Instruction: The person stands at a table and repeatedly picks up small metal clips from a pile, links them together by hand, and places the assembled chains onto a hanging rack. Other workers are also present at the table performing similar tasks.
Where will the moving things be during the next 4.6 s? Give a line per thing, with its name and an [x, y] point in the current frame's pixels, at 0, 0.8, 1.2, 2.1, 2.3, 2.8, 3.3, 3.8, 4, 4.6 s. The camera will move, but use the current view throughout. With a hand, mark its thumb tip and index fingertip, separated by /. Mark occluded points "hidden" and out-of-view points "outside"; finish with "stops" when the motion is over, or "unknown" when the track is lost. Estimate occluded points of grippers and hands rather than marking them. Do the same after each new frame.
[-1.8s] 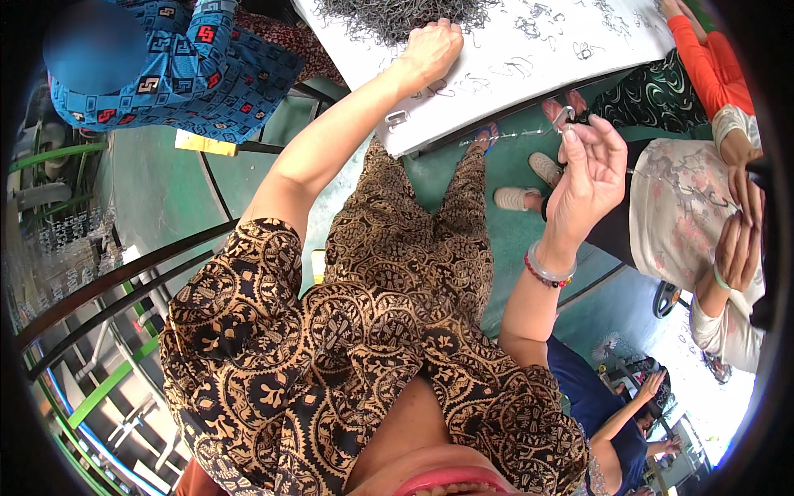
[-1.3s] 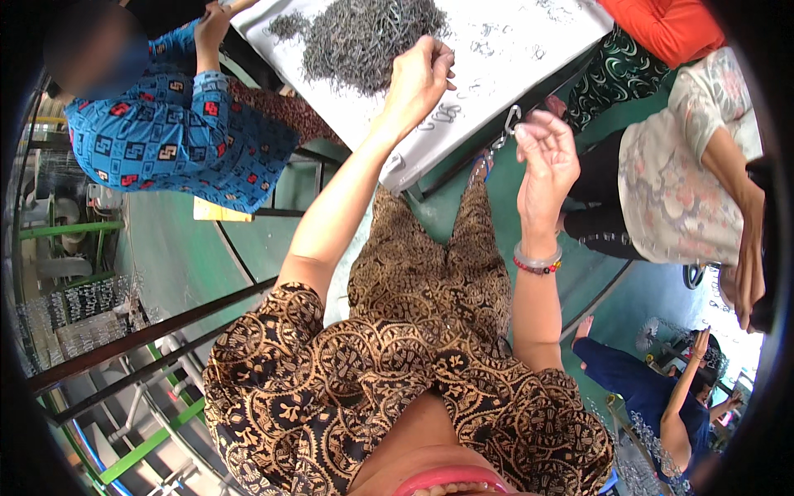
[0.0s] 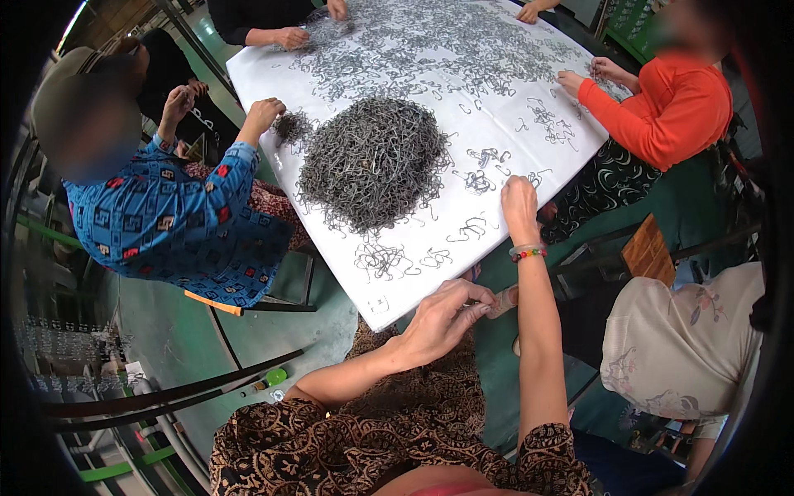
chain of linked metal clips: [481, 306] [502, 313] [498, 327] [516, 283] [521, 307] [616, 397] [643, 464] [647, 467] [643, 489] hidden
left hand: [483, 307]/[486, 299] [491, 317]/[494, 305] [440, 253]/[442, 248] [526, 261]/[529, 251] [528, 272]/[537, 255] [649, 349]/[659, 331] [499, 366]/[510, 358] [460, 286]/[463, 280] [449, 277]/[452, 273] [450, 278]/[454, 274]
right hand: [507, 185]/[510, 180] [518, 308]/[515, 306] [519, 317]/[531, 303] [533, 272]/[539, 251] [547, 286]/[562, 264] [649, 375]/[660, 374] unknown

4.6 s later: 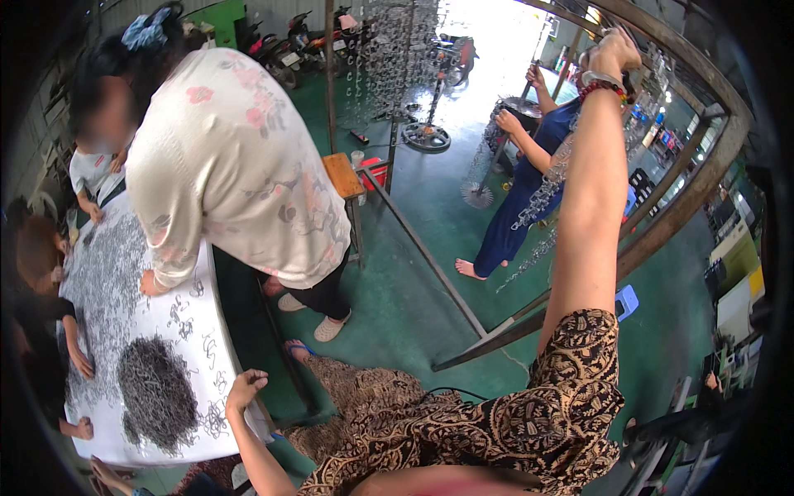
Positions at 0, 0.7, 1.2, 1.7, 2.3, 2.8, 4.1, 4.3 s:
left hand: [265, 382]/[265, 376] [285, 389]/[285, 385] [197, 371]/[196, 367] [183, 377]/[178, 372] [193, 417]/[199, 412] [183, 414]/[185, 408] [198, 409]/[197, 406] [194, 405]/[193, 400]
right hand: [609, 27]/[614, 26] [300, 289]/[232, 266] outside/[200, 466] [240, 428]/[194, 417] [183, 315]/[182, 315] [175, 350]/[171, 346] [177, 331]/[174, 331] [166, 340]/[165, 344]

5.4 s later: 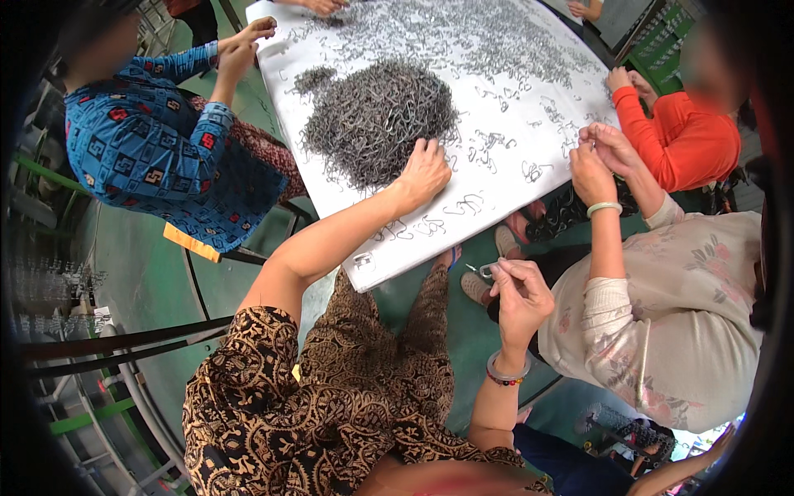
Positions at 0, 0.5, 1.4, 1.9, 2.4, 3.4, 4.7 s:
chain of linked metal clips: [485, 270] [495, 284] [492, 305] [487, 303] [482, 296] [483, 282] [496, 284]
left hand: [436, 172]/[432, 168] [434, 161]/[441, 153] [447, 167]/[448, 160] [429, 163]/[426, 159] [425, 174]/[426, 170] [475, 284]/[474, 276] [482, 287]/[483, 278]
right hand: [496, 267]/[501, 262] [505, 280]/[507, 272] [505, 295]/[508, 285] [503, 298]/[505, 288] [496, 293]/[499, 281] [486, 290]/[489, 283] [497, 293]/[509, 276]

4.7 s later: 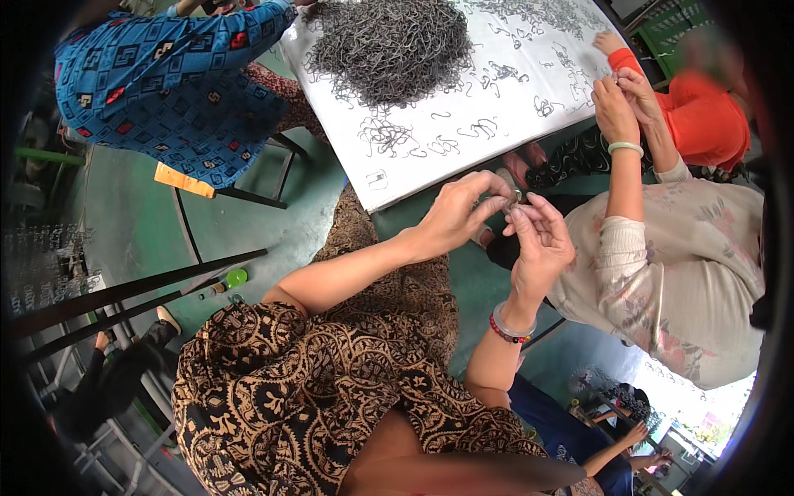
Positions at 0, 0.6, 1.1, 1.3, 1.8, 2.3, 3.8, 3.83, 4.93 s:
chain of linked metal clips: [515, 200] [523, 196] [506, 203] [518, 198] [510, 198] [494, 209] [529, 209] [528, 203] [524, 199]
left hand: [500, 203]/[500, 193] [440, 112]/[441, 109] [490, 155]/[489, 152] [507, 196]/[507, 190] [495, 192]/[498, 188] [481, 210]/[484, 204] [463, 92]/[462, 90] [465, 90]/[464, 88] [510, 202]/[516, 195]
right hand: [516, 208]/[529, 192] [527, 204]/[539, 198] [518, 205]/[538, 193] [514, 206]/[538, 194] [524, 172]/[517, 164] [497, 102]/[499, 103] [549, 201]/[551, 187] [550, 199]/[554, 185] [527, 112]/[521, 106]

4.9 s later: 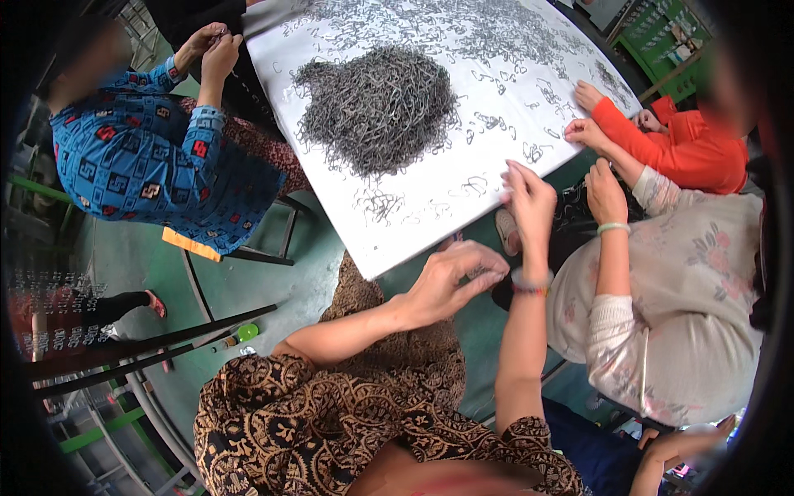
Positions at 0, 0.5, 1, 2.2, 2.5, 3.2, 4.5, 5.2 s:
chain of linked metal clips: [506, 273] [496, 274] [498, 290] [493, 290] [482, 284] [475, 261] [466, 278] [483, 272]
left hand: [494, 277]/[499, 269] [487, 277]/[489, 271] [489, 293]/[494, 283] [477, 283]/[482, 251] [343, 175]/[346, 170] [353, 139]/[355, 130] [452, 274]/[458, 267] [474, 272]/[478, 261]
right hand: [513, 171]/[507, 164] [488, 151]/[492, 149] [497, 142]/[492, 140] [517, 288]/[523, 285] [512, 283]/[518, 284] [491, 260]/[496, 257] [497, 175]/[497, 170] [498, 272]/[486, 253]

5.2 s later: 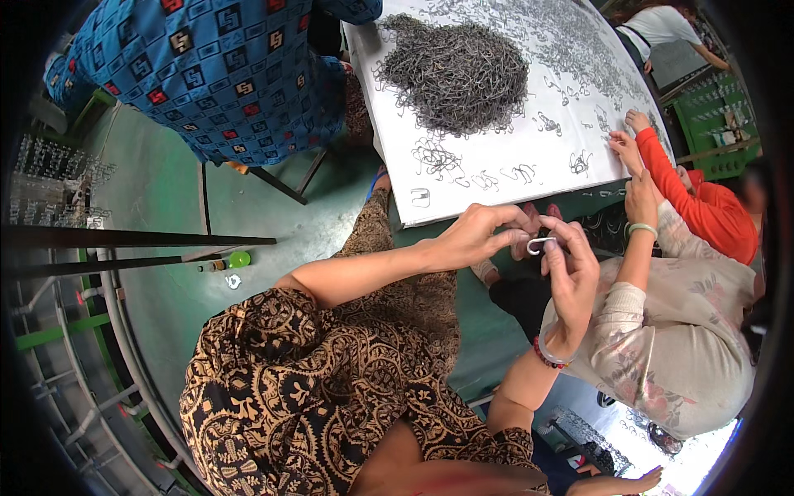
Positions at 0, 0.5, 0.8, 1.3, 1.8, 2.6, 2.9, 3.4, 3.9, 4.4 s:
chain of linked metal clips: [533, 243] [521, 244] [511, 236] [525, 237] [516, 250] [537, 241] [541, 231] [523, 257] [526, 261] [528, 269]
left hand: [524, 241]/[528, 233] [495, 209]/[495, 183] [407, 123]/[402, 124] [383, 103]/[385, 102] [434, 100]/[429, 100] [531, 241]/[532, 233] [527, 226]/[531, 222] [513, 258]/[517, 252] [519, 263]/[522, 258] [520, 271]/[523, 265]
right hand: [548, 245]/[544, 222] [557, 242]/[568, 231] [547, 239]/[554, 235] [540, 242]/[544, 235] [543, 251]/[547, 244] [538, 243]/[543, 238] [550, 229]/[553, 217] [514, 136]/[519, 105] [549, 137]/[552, 123] [545, 139]/[551, 137]

